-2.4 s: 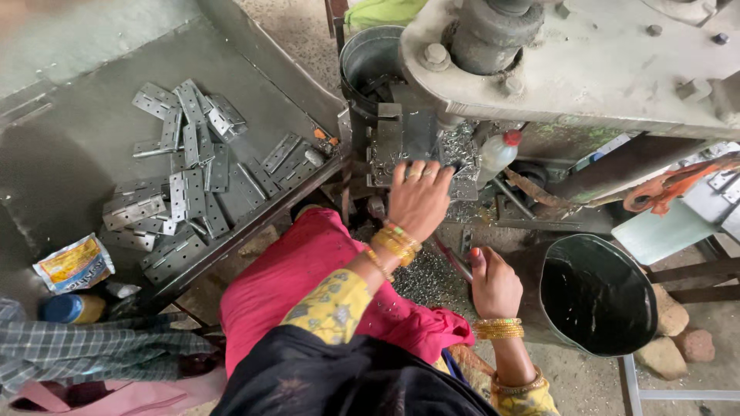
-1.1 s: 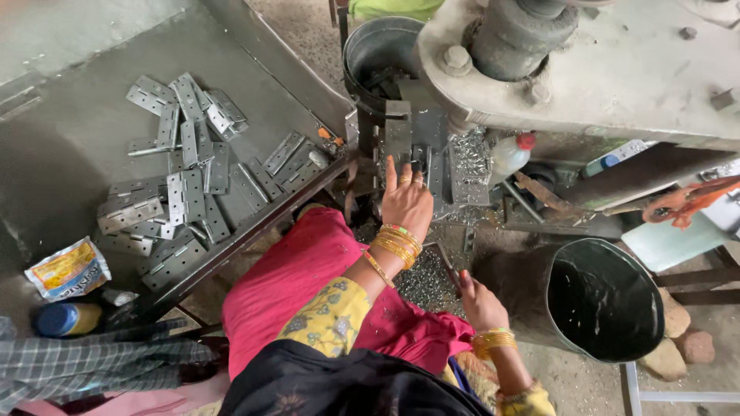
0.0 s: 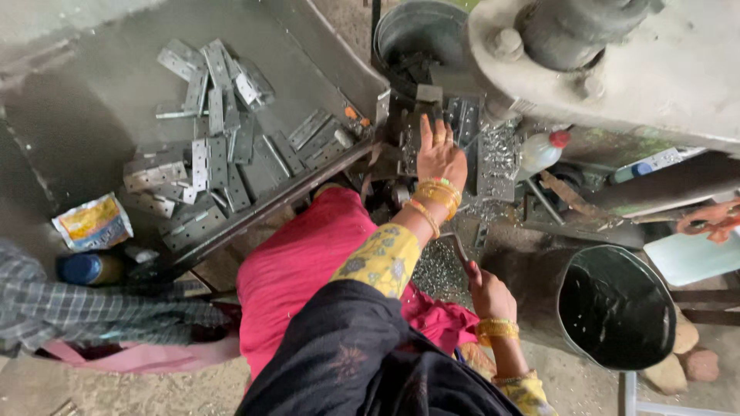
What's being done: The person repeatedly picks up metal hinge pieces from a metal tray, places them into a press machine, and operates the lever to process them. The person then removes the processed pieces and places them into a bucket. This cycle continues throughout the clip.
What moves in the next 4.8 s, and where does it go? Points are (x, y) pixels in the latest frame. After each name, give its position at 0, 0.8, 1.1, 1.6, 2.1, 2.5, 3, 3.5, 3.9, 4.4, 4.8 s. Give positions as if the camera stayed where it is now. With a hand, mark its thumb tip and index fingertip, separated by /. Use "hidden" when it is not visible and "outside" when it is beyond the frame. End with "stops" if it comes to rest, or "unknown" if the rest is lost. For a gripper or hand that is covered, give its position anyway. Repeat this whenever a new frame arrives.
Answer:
press lever with metal handle: (465, 261) (480, 262) (482, 257) (482, 259) (485, 268) (481, 270) (481, 271) (478, 271) (473, 268) (462, 277) (463, 273)
perforated steel hinge: (279, 157) (279, 157) (279, 157) (279, 157) (279, 157) (282, 168) (272, 160) (445, 169) (462, 177) (453, 163) (454, 151)
perforated steel hinge: hidden hidden hidden hidden hidden hidden (261, 129) (428, 155) (466, 181) stops
left hand: (451, 161)/(445, 151) (275, 148)/(273, 136) (283, 137)/(271, 124) (281, 140)/(275, 125) (273, 143)/(268, 133) (277, 144)/(266, 125) (270, 136)/(266, 124) (415, 162)/(416, 143) (440, 205)/(441, 202) (439, 196)/(434, 196) (438, 185)/(435, 179)
right hand: (473, 270)/(472, 295) (506, 267)/(514, 274) (501, 267)/(511, 265) (490, 274)/(504, 271) (486, 281)/(502, 283) (482, 286)/(497, 288) (483, 290)/(497, 289) (473, 286)/(490, 289) (476, 283)/(490, 280) (460, 290)/(475, 293) (465, 285)/(477, 290)

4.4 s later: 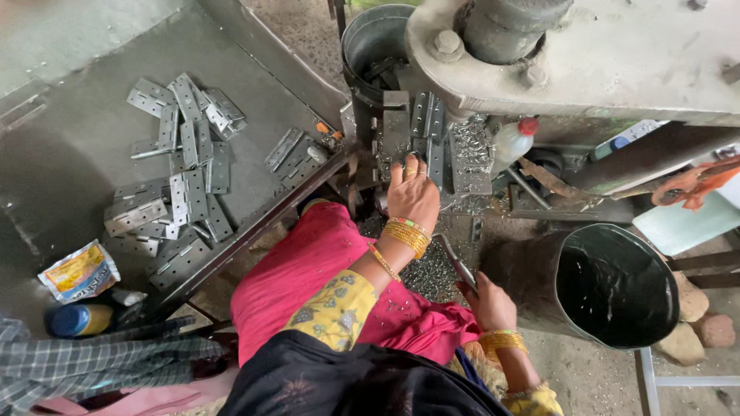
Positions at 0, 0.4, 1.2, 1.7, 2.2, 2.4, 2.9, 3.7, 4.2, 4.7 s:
press lever with metal handle: (460, 268) (461, 264) (465, 261) (457, 271) (468, 235) (472, 239) (467, 234) (461, 270) (456, 265) (465, 261)
perforated steel hinge: (423, 159) (424, 145) (431, 127) (430, 121) hidden hidden hidden hidden hidden hidden
perforated steel hinge: (437, 165) (437, 165) (437, 165) (437, 165) (437, 165) (447, 158) (430, 170) (430, 165) (428, 158) (429, 136)
left hand: (424, 191)/(420, 191) (422, 180)/(420, 174) (422, 167)/(419, 165) (428, 147)/(421, 140) (427, 207)/(432, 192) (465, 169)/(464, 159) (425, 196)/(424, 194) (424, 191)/(423, 191) (420, 190)/(419, 194) (423, 174)/(422, 178)
right hand: (459, 282)/(475, 282) (464, 275)/(477, 279) (467, 274)/(481, 277) (454, 279)/(466, 281) (481, 227)/(499, 218) (481, 225)/(496, 223) (482, 230)/(494, 224) (459, 275)/(472, 280) (453, 275)/(464, 279) (463, 281)/(477, 284)

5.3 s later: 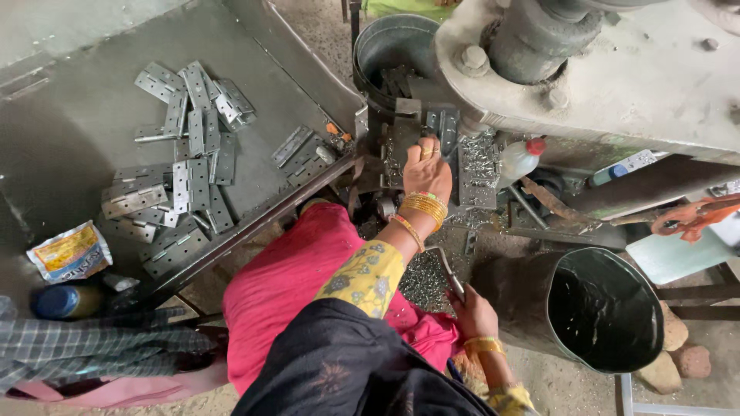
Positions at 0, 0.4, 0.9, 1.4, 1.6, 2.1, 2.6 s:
press lever with metal handle: (453, 282) (473, 266) (469, 256) (473, 260) (476, 263) (475, 275) (464, 265)
perforated steel hinge: (293, 147) (293, 147) (298, 135) (306, 140) (304, 139) (292, 142) (435, 182)
left hand: (436, 162)/(433, 160) (327, 160)/(320, 145) (316, 164)/(299, 141) (305, 156)/(302, 142) (297, 156)/(292, 149) (291, 148)/(290, 138) (435, 213)/(431, 208)
right hand: (452, 285)/(463, 288) (495, 268)/(501, 257) (489, 251)/(501, 247) (492, 256)/(503, 248) (492, 257)/(504, 252) (492, 276)/(499, 266) (472, 272)/(481, 263)

